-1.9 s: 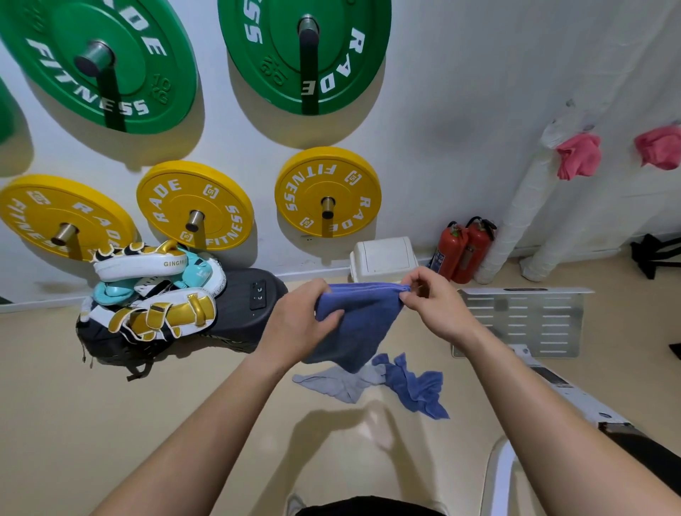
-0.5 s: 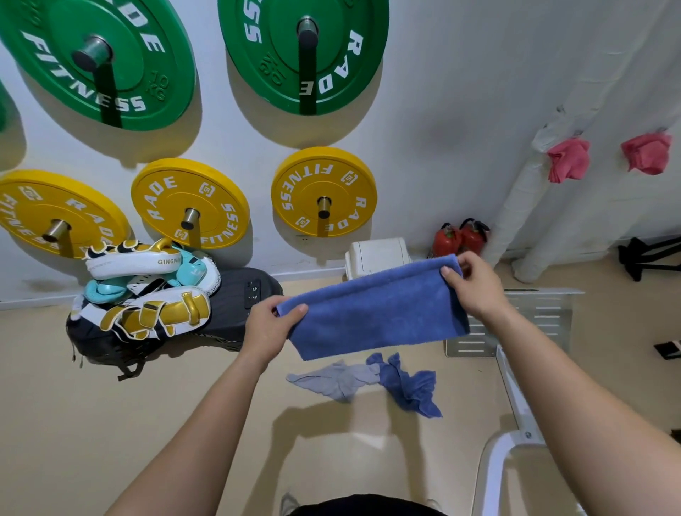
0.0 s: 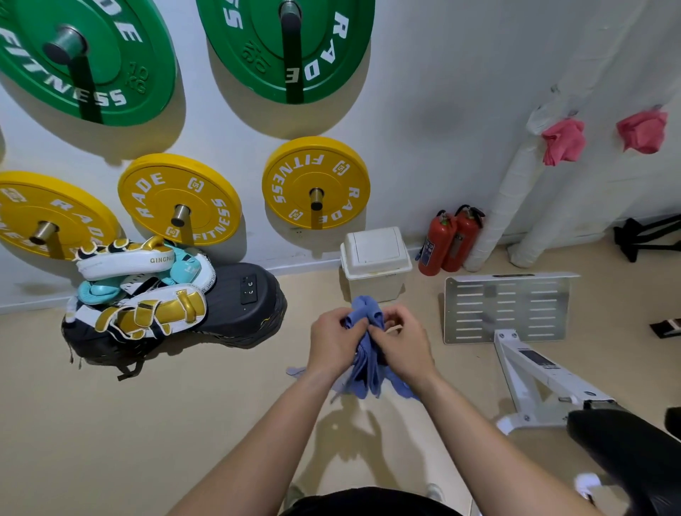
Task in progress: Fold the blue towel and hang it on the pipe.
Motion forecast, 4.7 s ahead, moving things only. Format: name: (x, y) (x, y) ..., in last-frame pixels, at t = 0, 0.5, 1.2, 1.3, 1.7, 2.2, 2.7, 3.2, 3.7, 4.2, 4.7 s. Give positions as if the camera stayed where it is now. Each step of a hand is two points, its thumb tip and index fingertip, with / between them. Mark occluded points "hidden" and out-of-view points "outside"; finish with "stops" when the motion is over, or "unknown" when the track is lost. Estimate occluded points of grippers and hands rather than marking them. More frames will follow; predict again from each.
blue towel: (365, 346) (362, 322) (356, 340) (361, 333) (366, 313) (379, 337) (364, 319) (363, 316) (377, 312) (416, 318) (518, 309)
left hand: (365, 322)/(362, 330) (353, 325)/(360, 311) (326, 315)/(324, 302) (347, 329)/(325, 302) (338, 350)/(334, 313) (373, 325)/(354, 268) (352, 279)/(351, 274) (346, 273)/(346, 272) (374, 279)/(378, 269) (422, 295)/(425, 284) (513, 295)/(503, 286)
right hand: (373, 329)/(379, 327) (365, 336)/(354, 319) (376, 326)/(380, 314) (374, 311)/(375, 285) (392, 289)/(398, 261) (369, 319)/(372, 282) (399, 339)/(407, 325) (413, 344)/(425, 341) (396, 341)/(397, 328) (424, 335)/(422, 305) (531, 301)/(539, 294)

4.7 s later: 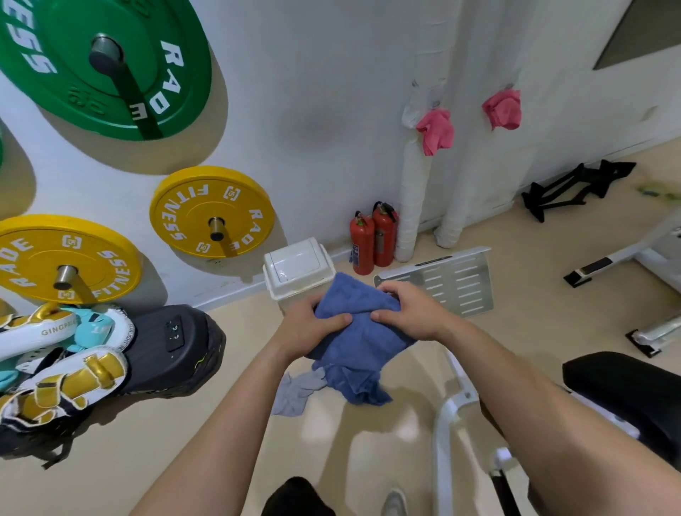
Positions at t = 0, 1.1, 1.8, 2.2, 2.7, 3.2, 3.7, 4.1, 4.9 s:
blue towel: (360, 328) (470, 2) outside outside outside outside outside outside outside
left hand: (352, 315)/(346, 306) outside outside outside outside outside outside outside outside
right hand: (372, 315)/(374, 309) outside outside outside outside outside outside outside outside

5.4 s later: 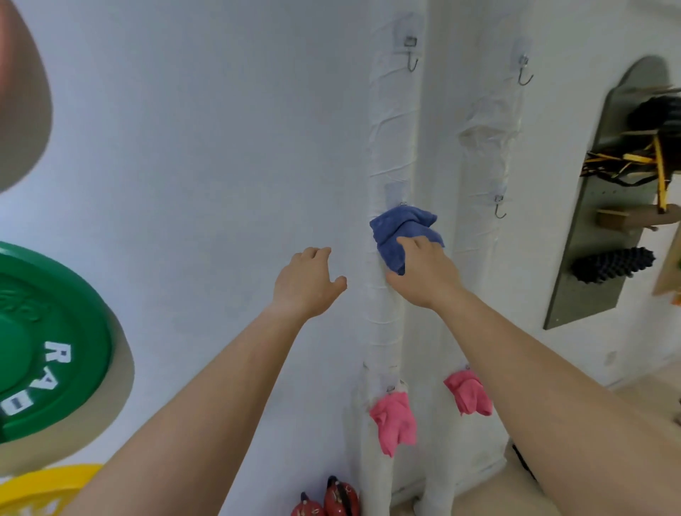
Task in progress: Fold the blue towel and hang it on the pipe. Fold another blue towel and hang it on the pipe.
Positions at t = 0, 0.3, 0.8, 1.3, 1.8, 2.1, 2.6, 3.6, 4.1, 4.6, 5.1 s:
blue towel: (403, 232) (413, 248) stops
left hand: (341, 274)/(323, 243) (254, 363)/(247, 316) outside/(140, 484) outside outside outside outside unknown
right hand: (390, 274)/(401, 261) (314, 371)/(336, 323) outside/(250, 477) outside outside outside outside unknown

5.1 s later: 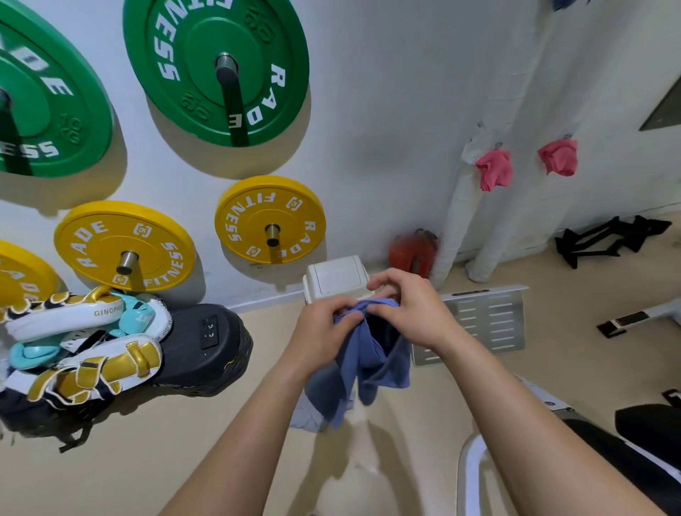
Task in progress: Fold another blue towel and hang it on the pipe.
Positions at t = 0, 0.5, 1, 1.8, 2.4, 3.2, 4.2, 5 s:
blue towel: (362, 356) (357, 340) (360, 385) (351, 381) (379, 404) (339, 377) (319, 359) (340, 343)
left hand: (358, 312)/(366, 309) (313, 298)/(319, 297) (323, 324)/(310, 322) (361, 351)/(359, 345) (359, 337)/(375, 332) (332, 309)/(346, 320) (255, 295)/(268, 297) (253, 285)/(263, 286)
right hand: (369, 306)/(368, 290) (434, 338)/(415, 336) (396, 358)/(393, 360) (374, 355)/(365, 357) (367, 344)/(377, 351) (353, 352)/(361, 339) (409, 382)/(410, 371) (408, 336)/(420, 335)

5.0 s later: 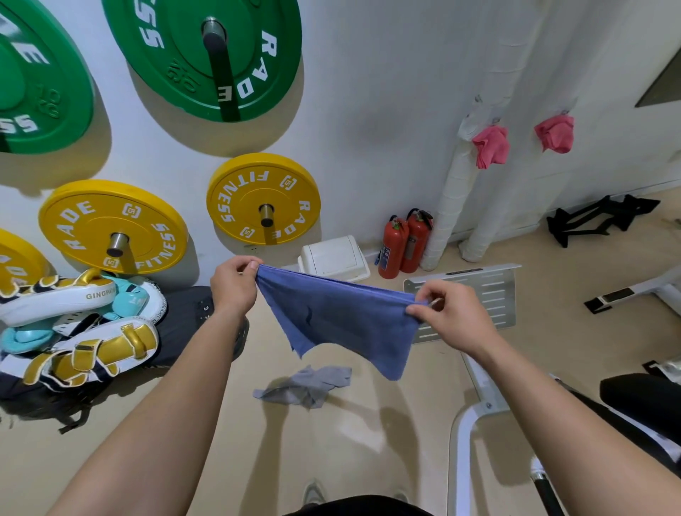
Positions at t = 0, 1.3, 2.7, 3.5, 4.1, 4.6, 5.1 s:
blue towel: (340, 318) (351, 354) (349, 364) (353, 335) (334, 319) (363, 291) (376, 261)
left hand: (251, 262)/(261, 264) (345, 316)/(351, 315) (301, 332)/(310, 330) (308, 289)/(317, 291) (331, 269)/(338, 266) (351, 314)/(345, 308) (311, 285)/(307, 279)
right hand: (408, 310)/(420, 309) (361, 333)/(344, 321) (378, 335)/(360, 344) (361, 320)/(389, 311) (337, 288)/(348, 277) (349, 208)/(349, 214) (445, 195)/(453, 206)

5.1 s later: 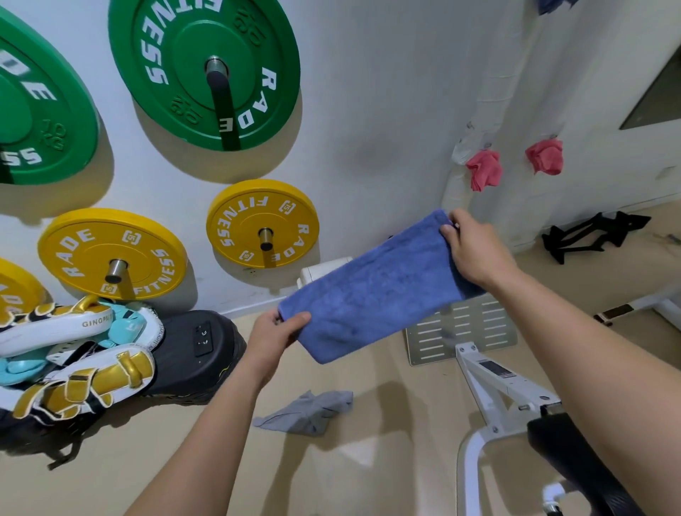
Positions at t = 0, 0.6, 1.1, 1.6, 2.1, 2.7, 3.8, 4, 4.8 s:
blue towel: (378, 289) (384, 339) (403, 347) (453, 318) (448, 246) (500, 147) outside outside outside
left hand: (313, 315)/(309, 309) (343, 307)/(340, 314) (398, 314)/(405, 318) (459, 300)/(457, 293) (446, 232)/(459, 225) (477, 135)/(481, 127) outside outside outside
right hand: (445, 225)/(452, 235) (419, 305)/(424, 314) (408, 317)/(415, 323) (458, 300)/(446, 298) (463, 261)/(458, 233) (510, 134)/(513, 136) outside outside outside

